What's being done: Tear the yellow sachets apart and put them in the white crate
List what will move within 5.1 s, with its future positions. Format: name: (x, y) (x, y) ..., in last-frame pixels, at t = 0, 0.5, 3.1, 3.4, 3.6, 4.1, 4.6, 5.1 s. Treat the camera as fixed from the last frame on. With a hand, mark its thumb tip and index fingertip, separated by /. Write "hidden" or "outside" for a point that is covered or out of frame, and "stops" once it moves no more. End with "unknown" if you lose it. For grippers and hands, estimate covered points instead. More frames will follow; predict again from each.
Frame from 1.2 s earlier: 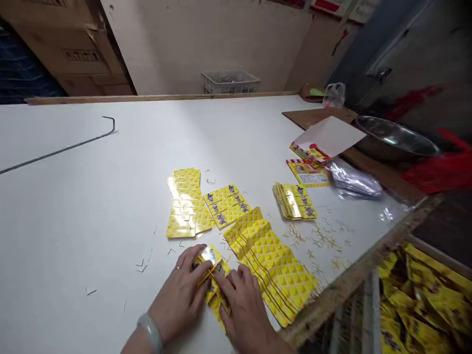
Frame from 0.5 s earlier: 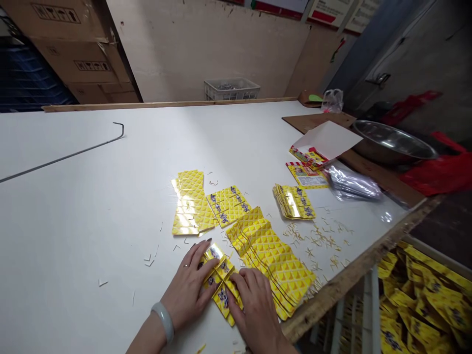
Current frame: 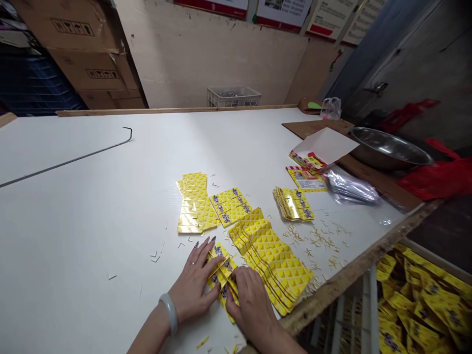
yellow patterned sachet strip: hidden hidden (272, 257) (275, 255) (278, 253) (229, 275) (230, 271) (227, 277)
small printed yellow strip with white back: hidden hidden hidden hidden hidden hidden (298, 205) (234, 239)
left hand: (214, 283)/(224, 258) (217, 285)/(225, 260) (200, 259)/(199, 240) (199, 258)/(198, 238) (201, 259)/(200, 240) (188, 253)/(188, 236) (193, 255)/(193, 238) (180, 255)/(192, 234)
right hand: (235, 291)/(231, 279) (232, 292)/(231, 283) (297, 260)/(306, 249) unknown

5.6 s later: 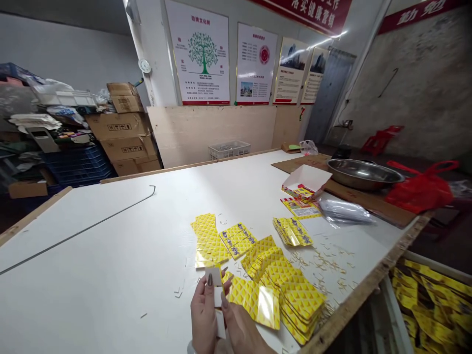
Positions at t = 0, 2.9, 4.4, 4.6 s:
yellow patterned sachet strip: (252, 300) (252, 315) (252, 311) (250, 310)
small printed yellow strip with white back: (217, 298) (248, 281) (262, 307) (261, 309)
left hand: (213, 280)/(213, 272) (242, 327)/(232, 305) (238, 303)/(237, 317) (240, 301)/(234, 318)
right hand: (219, 306)/(219, 330) (251, 268)/(247, 278) (260, 286)/(258, 300) (257, 287)/(260, 302)

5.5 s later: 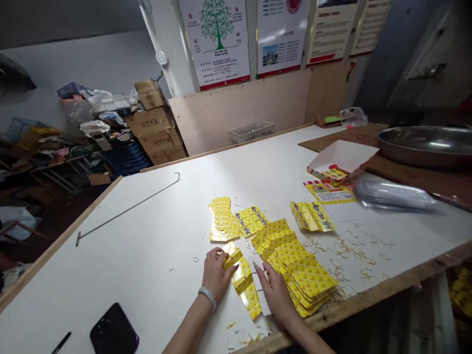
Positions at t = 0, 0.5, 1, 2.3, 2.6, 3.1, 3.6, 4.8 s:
yellow patterned sachet strip: (243, 279) (250, 289) (248, 291) (251, 295) (251, 293) (246, 284) stops
small printed yellow strip with white back: (261, 288) (245, 260) (246, 263) (241, 266) (241, 266) (242, 264) (241, 263) (245, 264)
left hand: (234, 263)/(230, 253) (234, 262)/(236, 266) (235, 266)/(234, 266) (237, 264)/(238, 263) (235, 264)/(236, 260) (244, 275)/(242, 271) (241, 275)/(242, 273) (240, 275)/(244, 278)
right hand: (257, 265)/(258, 274) (241, 249)/(246, 254) (241, 253)/(246, 256) (234, 256)/(242, 260) (236, 258)/(242, 261) (235, 257)/(240, 259) (237, 261)/(240, 255) (251, 277)/(255, 286)

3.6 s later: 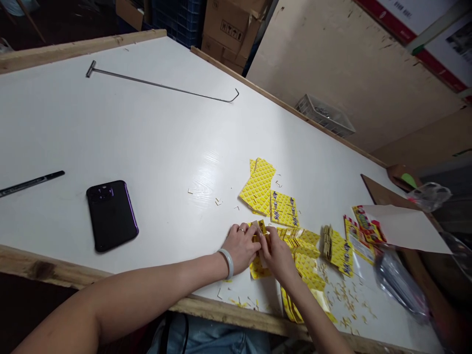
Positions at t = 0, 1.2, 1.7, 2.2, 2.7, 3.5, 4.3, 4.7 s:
small printed yellow strip with white back: (262, 241) (266, 246) (267, 245) (268, 245) (267, 246) (268, 250) stops
left hand: (258, 252)/(256, 248) (259, 253)/(255, 253) (261, 237)/(268, 230) (262, 234)/(269, 227) (262, 236)/(269, 230) (264, 244)/(272, 233) (261, 249)/(273, 235) (260, 249)/(272, 234)
right hand: (261, 237)/(262, 232) (266, 260)/(265, 269) (266, 263)/(261, 267) (266, 262)/(261, 266) (262, 260)/(260, 261) (268, 266)/(263, 270) (268, 268)/(264, 269) (265, 278)/(265, 259)

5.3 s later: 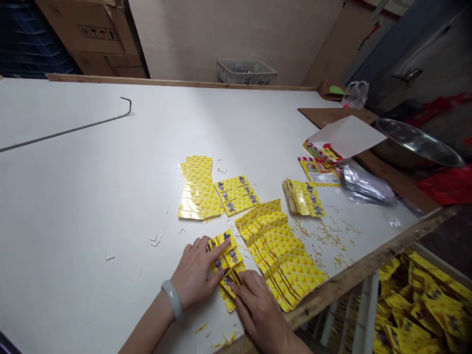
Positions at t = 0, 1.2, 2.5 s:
yellow patterned sachet strip: (226, 272) (232, 294) (238, 300)
small printed yellow strip with white back: (231, 265) (231, 286) (238, 294)
left hand: (223, 267)/(232, 240) (228, 308)/(235, 294) (228, 306)/(229, 282)
right hand: (240, 295)/(228, 289) (249, 298)/(240, 295) (254, 297)/(241, 274)

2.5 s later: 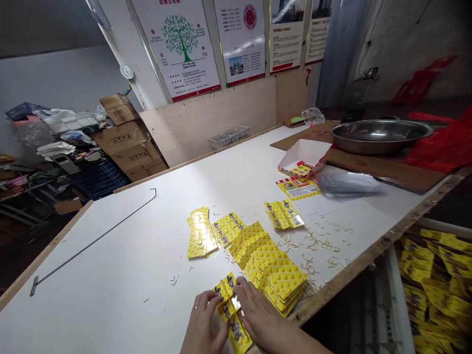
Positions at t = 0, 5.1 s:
left hand: (225, 320)/(225, 300) (261, 237)/(261, 240)

